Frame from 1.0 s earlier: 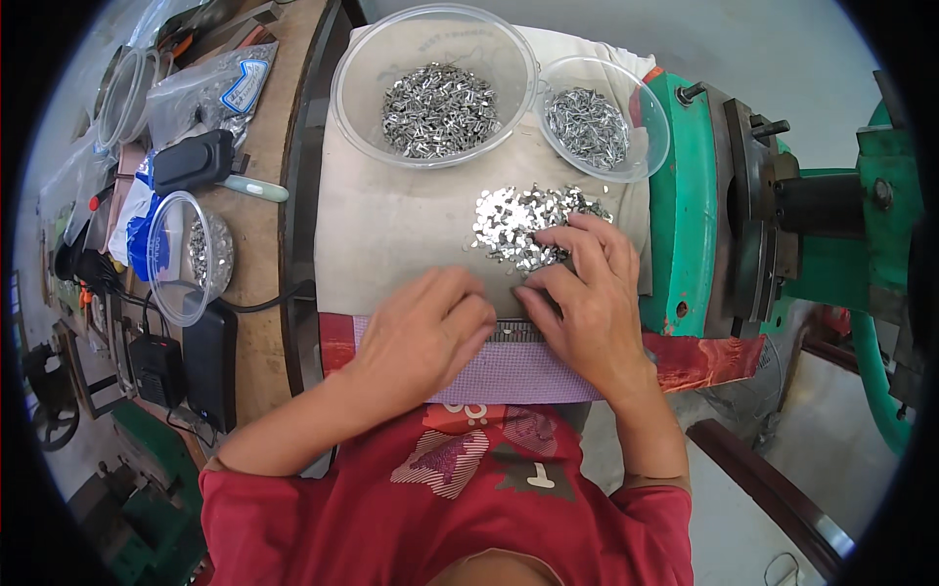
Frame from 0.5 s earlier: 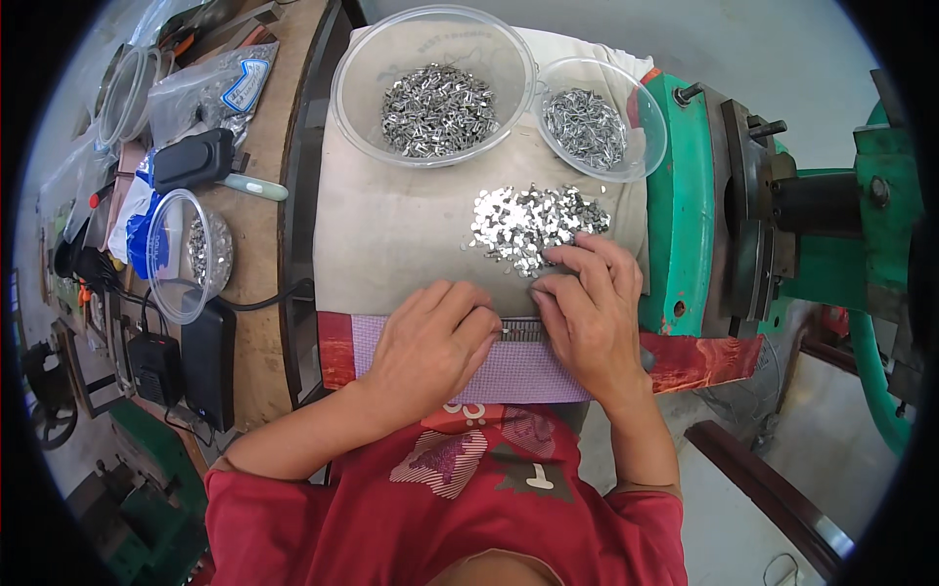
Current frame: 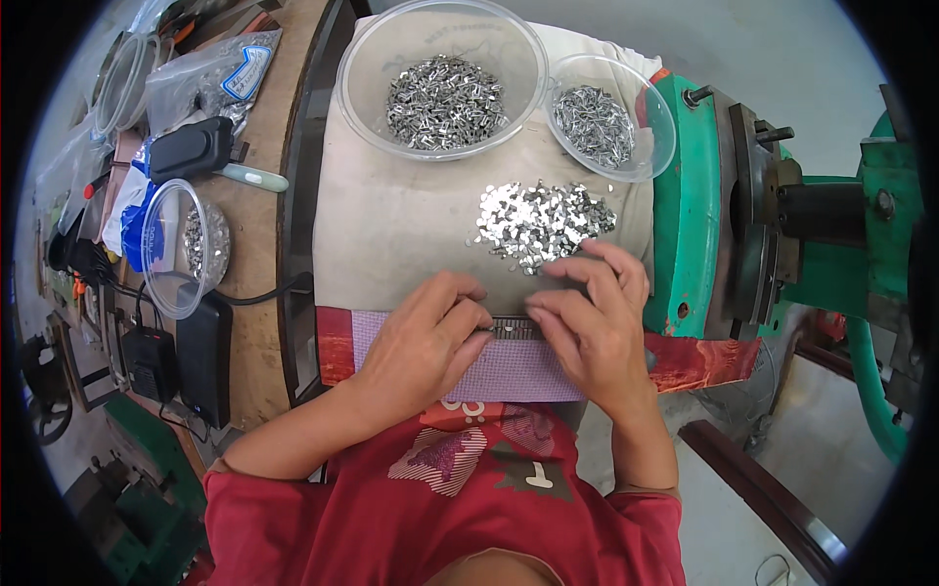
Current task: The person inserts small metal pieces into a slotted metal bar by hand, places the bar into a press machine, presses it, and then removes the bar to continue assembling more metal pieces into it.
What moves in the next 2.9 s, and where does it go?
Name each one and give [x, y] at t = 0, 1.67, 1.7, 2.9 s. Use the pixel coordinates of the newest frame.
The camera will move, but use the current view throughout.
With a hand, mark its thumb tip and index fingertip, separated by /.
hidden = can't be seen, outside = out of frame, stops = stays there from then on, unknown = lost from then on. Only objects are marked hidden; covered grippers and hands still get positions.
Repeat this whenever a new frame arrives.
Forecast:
left hand: [477, 342]/[476, 323] [498, 344]/[499, 335] [498, 344]/[500, 336] [498, 347]/[502, 328]
right hand: [538, 316]/[540, 304] [552, 307]/[558, 294] [554, 300]/[559, 286] [562, 322]/[570, 312]

